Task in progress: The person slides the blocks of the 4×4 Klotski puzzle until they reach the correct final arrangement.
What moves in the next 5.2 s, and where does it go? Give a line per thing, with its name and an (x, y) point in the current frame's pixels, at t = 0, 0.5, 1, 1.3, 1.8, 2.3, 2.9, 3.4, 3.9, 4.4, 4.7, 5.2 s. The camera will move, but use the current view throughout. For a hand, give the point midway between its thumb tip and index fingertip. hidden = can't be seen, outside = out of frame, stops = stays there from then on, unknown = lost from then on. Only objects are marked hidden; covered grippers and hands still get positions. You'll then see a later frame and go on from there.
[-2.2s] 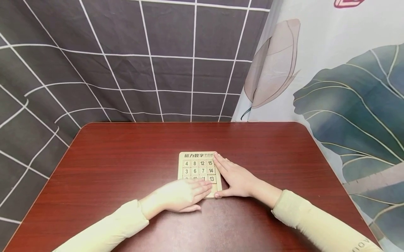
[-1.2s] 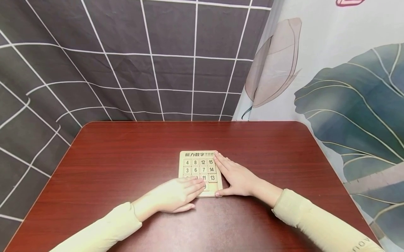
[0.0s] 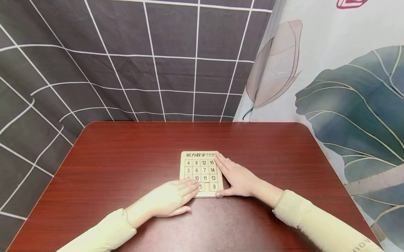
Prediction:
wooden tile number 2: (188, 178) (188, 178) (188, 178) (188, 178) (189, 179) (188, 183) (188, 187) stops
wooden tile number 3: (188, 170) (188, 170) (188, 170) (188, 170) (188, 170) (188, 170) (188, 170) (188, 170) (188, 178) stops
left hand: (197, 201) (195, 200) (185, 200) (191, 200) (189, 193) (186, 195) (185, 191) (186, 183) (186, 190) (187, 174) (187, 173) (186, 181)

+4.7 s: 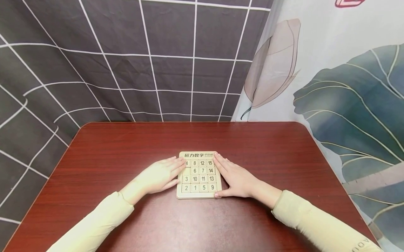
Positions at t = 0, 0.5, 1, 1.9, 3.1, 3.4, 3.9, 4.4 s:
wooden tile number 4: (187, 163) (187, 171) stops
left hand: (185, 174) (184, 182) (189, 175) (185, 173) (193, 174) (193, 173) (208, 173) (204, 173)

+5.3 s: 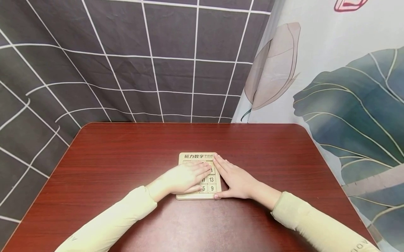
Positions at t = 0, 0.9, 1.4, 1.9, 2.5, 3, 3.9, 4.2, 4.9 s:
wooden tile number 9: (212, 188) (212, 188) (212, 188) (212, 188) (212, 188) (211, 179) stops
wooden tile number 5: (204, 189) (204, 189) (204, 189) (204, 189) (204, 189) (204, 189) (208, 189) (212, 188) (212, 188)
wooden tile number 13: (211, 180) (211, 180) (211, 176) (211, 171) stops
left hand: (209, 180) (209, 185) (209, 187) (209, 185) (209, 198) (209, 190) (205, 199) (208, 200) (193, 203)

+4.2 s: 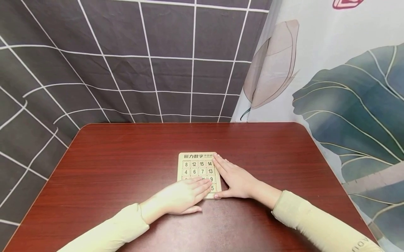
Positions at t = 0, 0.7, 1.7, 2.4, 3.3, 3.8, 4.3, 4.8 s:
wooden tile number 1: hidden (194, 189) (203, 189) stops
wooden tile number 3: hidden (186, 180) (186, 180) (186, 180) (186, 180) (185, 185) (186, 189) (186, 189)
left hand: (208, 200) (193, 203) (190, 203) (188, 205) (183, 195) (183, 200) (183, 199) (183, 184)

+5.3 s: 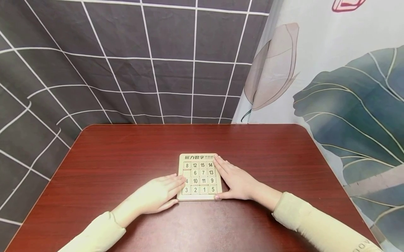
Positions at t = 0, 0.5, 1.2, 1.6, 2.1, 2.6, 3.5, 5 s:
wooden tile number 12: (195, 165) (195, 165) (195, 165) (195, 165) (194, 165) (187, 165) hidden hidden
left hand: (184, 193) (186, 177) (185, 184) (190, 179) (193, 176) (186, 176) (199, 175) (203, 177)

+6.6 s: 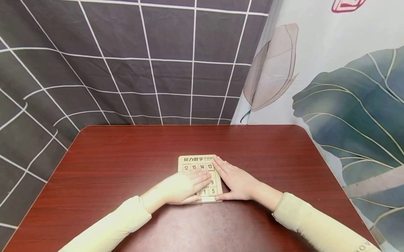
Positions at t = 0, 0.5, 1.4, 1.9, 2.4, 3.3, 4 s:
wooden tile number 9: (212, 183) (212, 179) (211, 174) stops
wooden tile number 5: (213, 191) (213, 191) (213, 189) (212, 182) stops
wooden tile number 1: (205, 192) (205, 192) hidden hidden (205, 192) (213, 191) (213, 191)
left hand: (208, 189) (209, 190) (212, 202) (211, 194) (202, 203) stops

